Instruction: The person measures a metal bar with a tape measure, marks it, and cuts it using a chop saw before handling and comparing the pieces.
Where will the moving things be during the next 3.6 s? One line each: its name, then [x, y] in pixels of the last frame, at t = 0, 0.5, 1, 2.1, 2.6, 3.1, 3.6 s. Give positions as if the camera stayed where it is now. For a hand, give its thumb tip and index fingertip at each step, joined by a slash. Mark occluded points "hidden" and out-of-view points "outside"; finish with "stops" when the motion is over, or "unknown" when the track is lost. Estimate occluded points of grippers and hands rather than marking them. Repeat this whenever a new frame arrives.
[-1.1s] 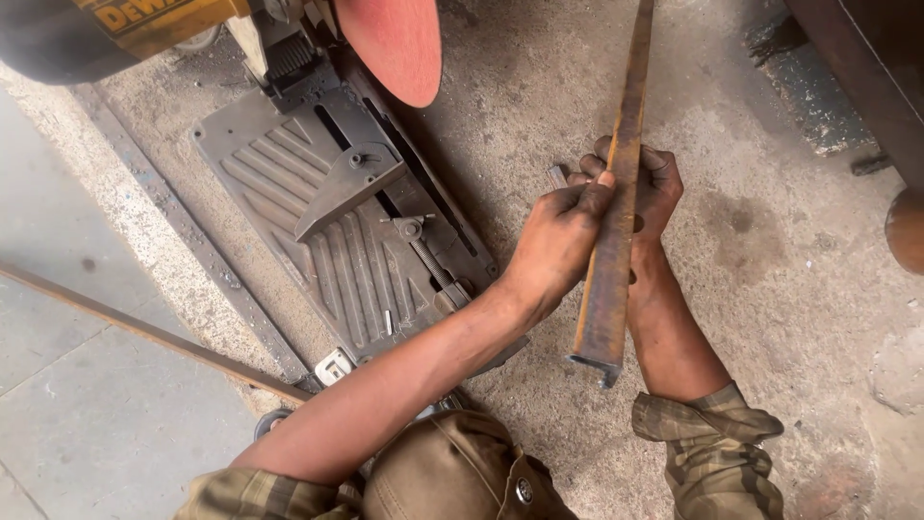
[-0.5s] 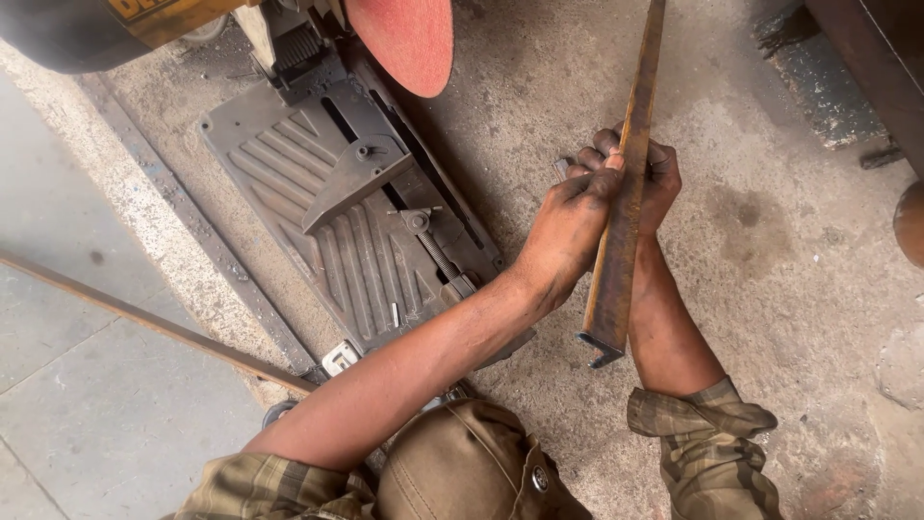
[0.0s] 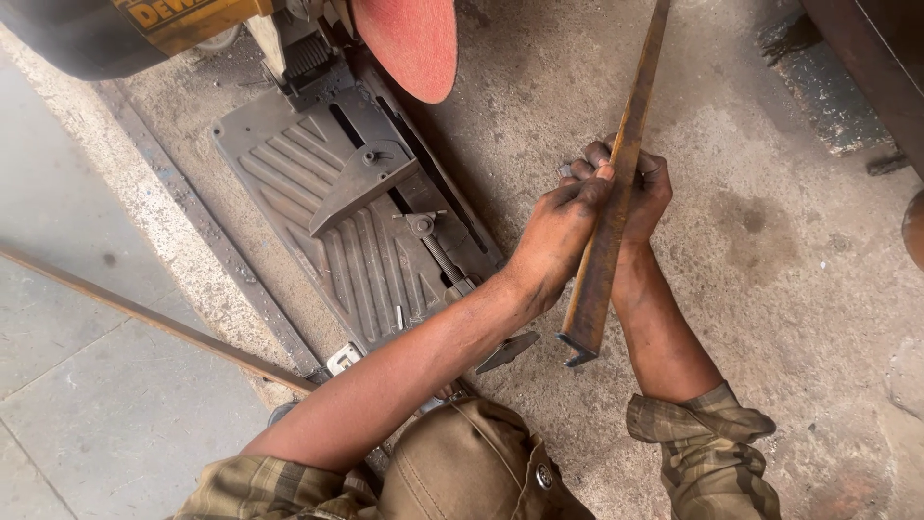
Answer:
rusty angle iron bar: [621, 176] [535, 181] [455, 237] [255, 293] [213, 288] [215, 329] [199, 362]
rusty angle iron bar: [147, 316] [147, 316] [147, 316] [184, 352] [176, 355] [168, 369] [130, 392]
left hand: [601, 176]/[613, 204] [495, 261]/[495, 223] [349, 355]/[358, 322] [244, 342]/[247, 356] [257, 343]/[252, 350] [231, 353]/[231, 352] [183, 362]/[210, 348]
right hand: [638, 147]/[618, 161] [564, 200]/[540, 210] [554, 210]/[571, 173] [318, 316]/[319, 277] [226, 312]/[226, 272] [224, 354]/[235, 313] [205, 368]/[223, 354]

